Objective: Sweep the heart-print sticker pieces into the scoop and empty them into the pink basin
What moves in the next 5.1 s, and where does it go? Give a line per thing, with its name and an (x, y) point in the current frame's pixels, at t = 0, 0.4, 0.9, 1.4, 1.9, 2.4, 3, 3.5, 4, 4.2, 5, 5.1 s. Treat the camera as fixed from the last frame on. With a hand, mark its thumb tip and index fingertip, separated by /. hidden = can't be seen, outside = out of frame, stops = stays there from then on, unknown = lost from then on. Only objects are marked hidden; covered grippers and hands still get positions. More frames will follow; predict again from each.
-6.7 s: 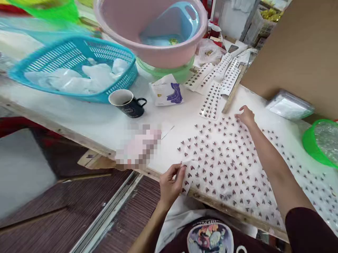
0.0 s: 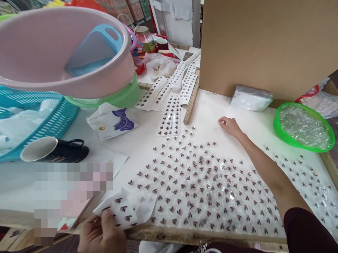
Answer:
white heart-print sticker sheet: (124, 209) (124, 210) (124, 210) (125, 209) (124, 209) (136, 203) (180, 191) (183, 194) (195, 193) (192, 192) stops
small heart-print sticker: hidden hidden hidden hidden hidden hidden (184, 174) (189, 172) (205, 150) (221, 129) (217, 133) (215, 136)
left hand: (110, 208)/(105, 213) (110, 209)/(105, 213) (109, 209)/(104, 213) (109, 210)/(105, 214) (110, 208)/(105, 214) (125, 198)/(125, 202) (173, 181)/(174, 182) (177, 179)/(174, 192) (189, 181)/(186, 192) (187, 181)/(184, 192) stops
right hand: (220, 123)/(218, 122) (223, 122)/(221, 120) (217, 130)/(214, 127) (228, 135)/(227, 128) (237, 133)/(240, 127) (221, 126)/(223, 118) (178, 179)/(188, 183) (188, 174)/(187, 171) (207, 149)/(212, 137) (221, 128)/(227, 121) (217, 132)/(216, 123) (216, 133)/(215, 125)

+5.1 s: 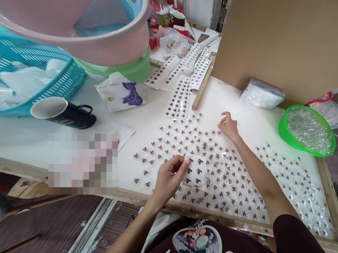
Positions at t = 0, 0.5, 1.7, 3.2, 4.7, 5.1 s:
white heart-print sticker sheet: (194, 171) (196, 171) (199, 171) (201, 181) (196, 179) (197, 178)
left hand: (190, 160)/(185, 171) (191, 161)/(187, 172) (197, 160)/(193, 170) (201, 163)/(196, 173) (194, 162)/(189, 171) (194, 161)/(189, 170)
right hand: (221, 123)/(222, 115) (237, 129)/(239, 131) (202, 162)/(205, 164) (237, 124)/(241, 117) (249, 115)/(259, 107) (236, 116)/(238, 105)

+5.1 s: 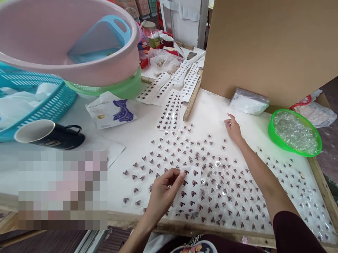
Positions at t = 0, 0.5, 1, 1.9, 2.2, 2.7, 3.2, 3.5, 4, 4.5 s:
white heart-print sticker sheet: (189, 191) (187, 192) (188, 192) (189, 191) (190, 191) (189, 190) (189, 190) (190, 190) (192, 184) (191, 192)
left hand: (185, 174)/(181, 183) (183, 174)/(179, 184) (183, 174)/(180, 183) (185, 172)/(182, 182) (186, 172)/(182, 182) (185, 172)/(181, 182) (185, 172)/(182, 182) (185, 172)/(182, 182) (188, 169)/(188, 174) (190, 167)/(187, 178)
right hand: (227, 124)/(228, 114) (229, 121)/(233, 114) (225, 124)/(230, 113) (228, 126)/(230, 115) (230, 126)/(233, 116) (226, 127)/(227, 128) (223, 133)/(223, 133) (224, 133)/(224, 133) (193, 173)/(199, 175) (200, 159)/(201, 156)

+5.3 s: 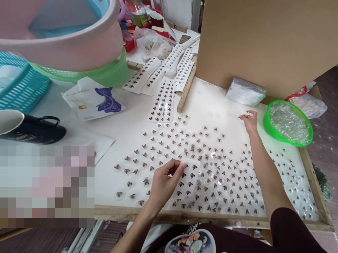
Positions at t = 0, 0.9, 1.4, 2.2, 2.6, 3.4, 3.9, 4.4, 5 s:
white heart-print sticker sheet: (186, 180) (186, 178) (184, 177) (187, 173) (183, 174) (180, 175) (180, 174) (179, 172) (179, 171)
left hand: (184, 165)/(181, 174) (184, 162)/(181, 172) (183, 163)/(179, 172) (182, 157)/(179, 168) (185, 155)/(185, 157) (184, 154)/(182, 162) (182, 154)/(181, 161) stops
right hand: (240, 118)/(248, 113) (232, 111)/(234, 107) (229, 114)/(230, 114) (199, 140)/(200, 141) (191, 153)/(193, 155) (206, 123)/(213, 114) (219, 116)/(224, 109) (221, 111)/(223, 105) (213, 112)/(214, 113)

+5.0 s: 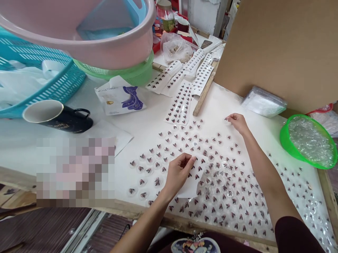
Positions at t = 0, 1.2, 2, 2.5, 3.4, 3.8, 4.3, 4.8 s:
left hand: (196, 157)/(193, 165) (193, 157)/(191, 164) (189, 155)/(187, 166) (189, 156)/(187, 166) stops
right hand: (227, 118)/(228, 119) (226, 124)/(221, 124) (217, 92)/(220, 90) (223, 96)/(224, 93) (225, 94)/(223, 93) (220, 96)/(221, 94) (217, 100)/(216, 97) (213, 118)/(210, 115)

